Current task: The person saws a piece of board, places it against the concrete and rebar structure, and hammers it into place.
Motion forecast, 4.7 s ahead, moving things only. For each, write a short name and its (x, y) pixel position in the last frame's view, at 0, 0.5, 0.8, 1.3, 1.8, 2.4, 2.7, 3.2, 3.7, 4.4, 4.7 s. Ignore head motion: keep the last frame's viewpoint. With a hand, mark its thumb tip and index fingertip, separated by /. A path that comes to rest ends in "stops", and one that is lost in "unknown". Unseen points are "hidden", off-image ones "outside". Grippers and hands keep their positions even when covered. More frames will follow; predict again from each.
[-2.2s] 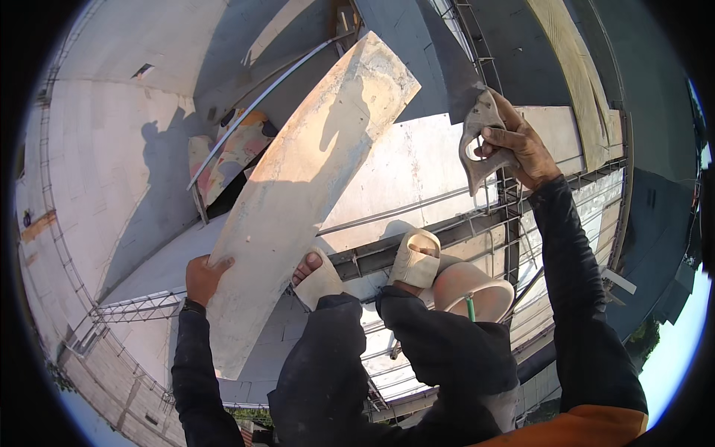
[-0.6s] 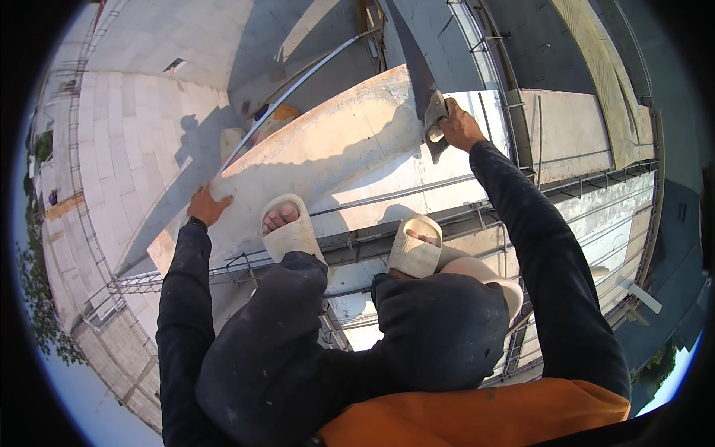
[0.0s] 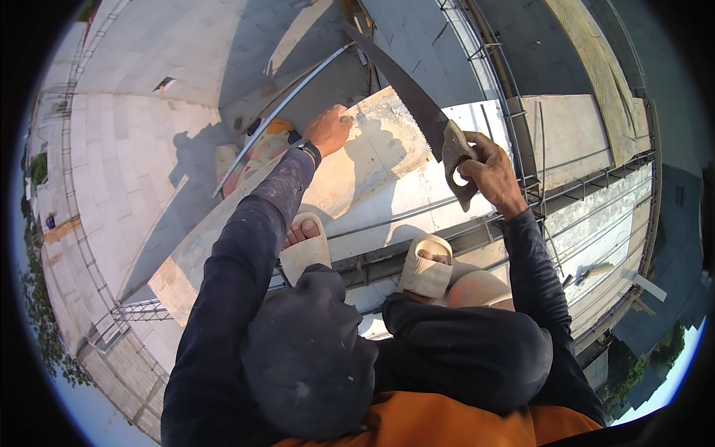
long plywood board: (313, 192) (314, 188) (314, 185) (313, 188) (313, 190) (318, 191) (317, 191) (319, 195) (330, 192) (318, 197) (318, 195)
hand saw: (425, 112) (421, 98) (399, 130) (388, 143) (383, 152) (387, 150) (392, 147) (371, 130) (363, 104) (381, 149) (347, 103)
left hand: (353, 122)/(342, 111) (349, 113)/(343, 122) (346, 112)/(343, 116) (343, 112)/(337, 117) (341, 112)/(331, 119) (345, 110)/(335, 121) (346, 110)/(335, 125) (346, 111)/(339, 122) (358, 106)/(352, 115) (344, 112)/(339, 125) (351, 109)/(346, 117)
right hand: (466, 167)/(460, 141) (452, 163)/(465, 109) (417, 172)/(432, 135) (405, 185)/(423, 155) (397, 193)/(412, 168) (408, 183)/(417, 161) (413, 185)/(424, 160) (391, 157)/(401, 139) (377, 116)/(388, 112) (403, 176)/(417, 158) (363, 114)/(374, 110)

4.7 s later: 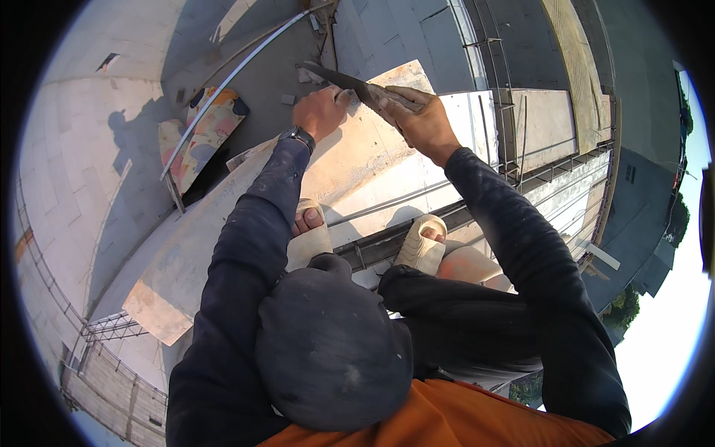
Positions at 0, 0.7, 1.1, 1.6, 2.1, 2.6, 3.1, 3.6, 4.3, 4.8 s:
long plywood board: (311, 186) (296, 192) (294, 189) (300, 186) (270, 175) (279, 182) (276, 181) (280, 181) (281, 172) (283, 172)
hand saw: (360, 89) (407, 150) (410, 145) (411, 147) (313, 82) (397, 137) (393, 138) (403, 141) (351, 105) (364, 114)
left hand: (351, 93)/(339, 99) (323, 98)/(314, 103) (324, 103)/(316, 104) (332, 92)/(321, 98) (289, 83)/(277, 79) (312, 105)/(287, 94) (300, 105)/(277, 94) (305, 103)/(280, 94) (311, 99)/(288, 85) (315, 112)/(287, 94)
right hand: (383, 106)/(385, 99) (438, 185)/(437, 157) (440, 180)/(437, 155) (441, 182)/(440, 156) (327, 103)/(338, 84) (432, 172)/(432, 140) (439, 180)/(435, 150) (437, 176)/(432, 146) (363, 124)/(367, 108) (377, 135)/(381, 122)

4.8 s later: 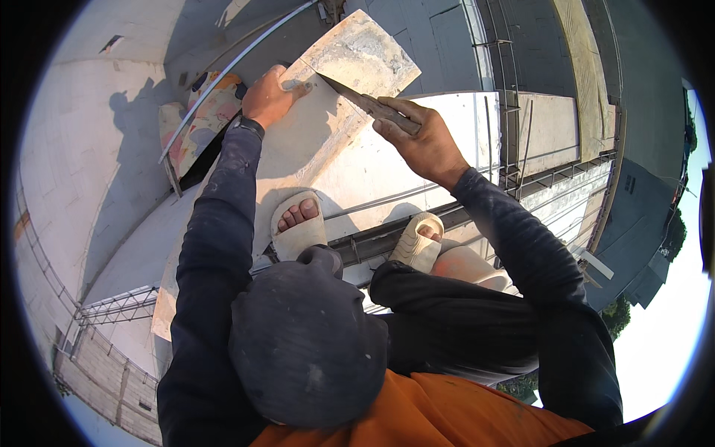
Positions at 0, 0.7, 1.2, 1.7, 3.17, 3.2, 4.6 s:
long plywood board: (279, 159) (275, 163) (279, 159) (264, 155) (270, 158) stops
hand saw: (366, 104) (414, 150) (403, 143) (365, 117) (359, 106) (372, 114) (377, 122)
left hand: (315, 98)/(287, 79) (302, 88)/(273, 71) (308, 87)/(281, 71) (281, 79)/(250, 64) (300, 51)/(283, 53) (301, 51)/(285, 54) (303, 56)/(281, 52)
right hand: (379, 126)/(384, 113) (446, 189)/(443, 158) (430, 177)/(427, 149) (372, 140)/(374, 114) (369, 131)/(377, 110) (375, 137)/(382, 113) (376, 146)/(382, 115)

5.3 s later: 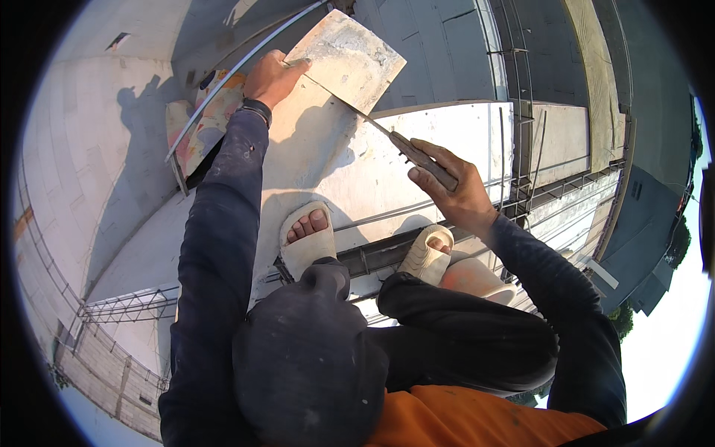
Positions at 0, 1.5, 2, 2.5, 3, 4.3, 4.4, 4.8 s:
long plywood board: (281, 173) (265, 183) (262, 170) (230, 199) (246, 292) outside outside outside
hand saw: (397, 141) (533, 172) (570, 271) (533, 254) (558, 303) hidden hidden hidden
left hand: (307, 59)/(285, 58) (309, 51)/(277, 40) (270, 126)/(262, 119) (205, 171)/(202, 164) (186, 285)/(185, 246) unknown
right hand: (412, 172)/(414, 144) (577, 228)/(569, 204) (565, 291)/(574, 289) (504, 275)/(510, 264) (550, 202)/(545, 176) unknown

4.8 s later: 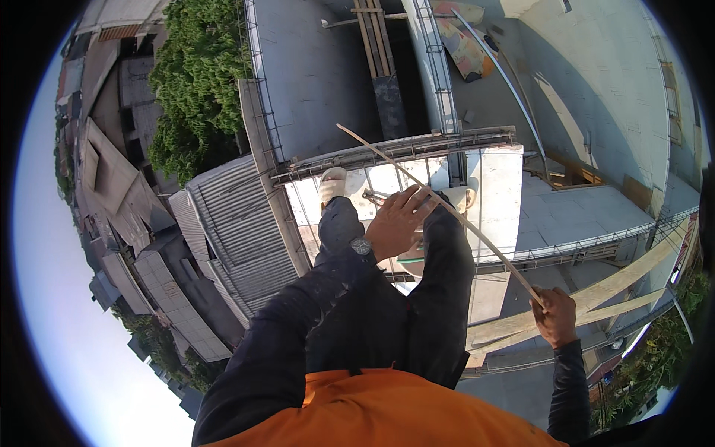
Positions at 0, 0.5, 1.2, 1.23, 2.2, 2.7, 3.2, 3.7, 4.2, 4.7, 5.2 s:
long plywood board: (452, 210) (362, 205) (343, 172) (344, 169) (354, 154) (366, 149) (372, 148) (372, 147) (369, 147) (329, 157) (328, 155)
left hand: (423, 234)/(435, 198) (341, 210)/(353, 194) (329, 183)/(341, 167) (329, 180)/(341, 164) (343, 163)/(350, 150) (332, 164)/(343, 152) (329, 163)/(341, 152) (333, 162)/(343, 151) (337, 161)/(344, 150) (342, 158)/(348, 153) (346, 154)/(348, 153)
right hand: (533, 302)/(536, 288) (492, 271)/(480, 243) (423, 189)/(412, 166) (421, 183)/(409, 162) (410, 147)/(400, 141) (398, 150)/(393, 143) (397, 153)/(392, 146) (399, 149)/(394, 144) (399, 148)/(395, 141) (394, 153)/(395, 137) (391, 143)/(381, 137)

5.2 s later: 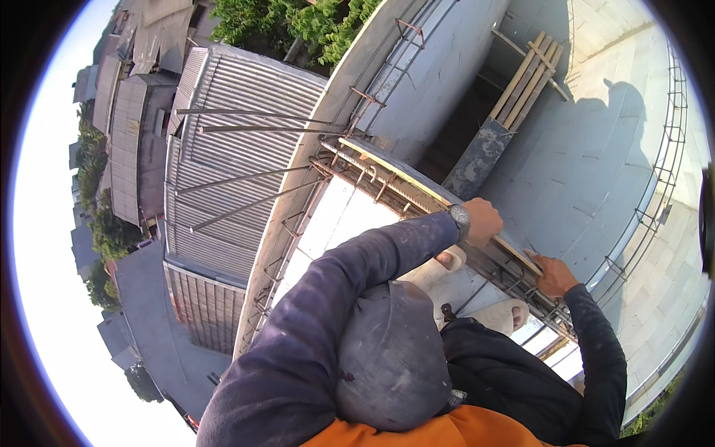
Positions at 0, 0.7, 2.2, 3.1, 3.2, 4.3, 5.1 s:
long plywood board: (441, 196) (445, 200) (496, 244) (482, 215) (483, 213) (510, 220) (498, 245)
left hand: (481, 235)/(483, 233) (466, 230)/(466, 224) (456, 223)/(468, 211) (451, 192)/(456, 181) (449, 188)/(453, 177) (483, 185)/(484, 174) (454, 236)/(468, 228)
right hand: (542, 279)/(530, 251) (526, 288)/(529, 256) (547, 252)/(553, 251) (555, 273)/(546, 261) (556, 272)/(547, 259) (549, 239)/(547, 233) (524, 283)/(522, 265)

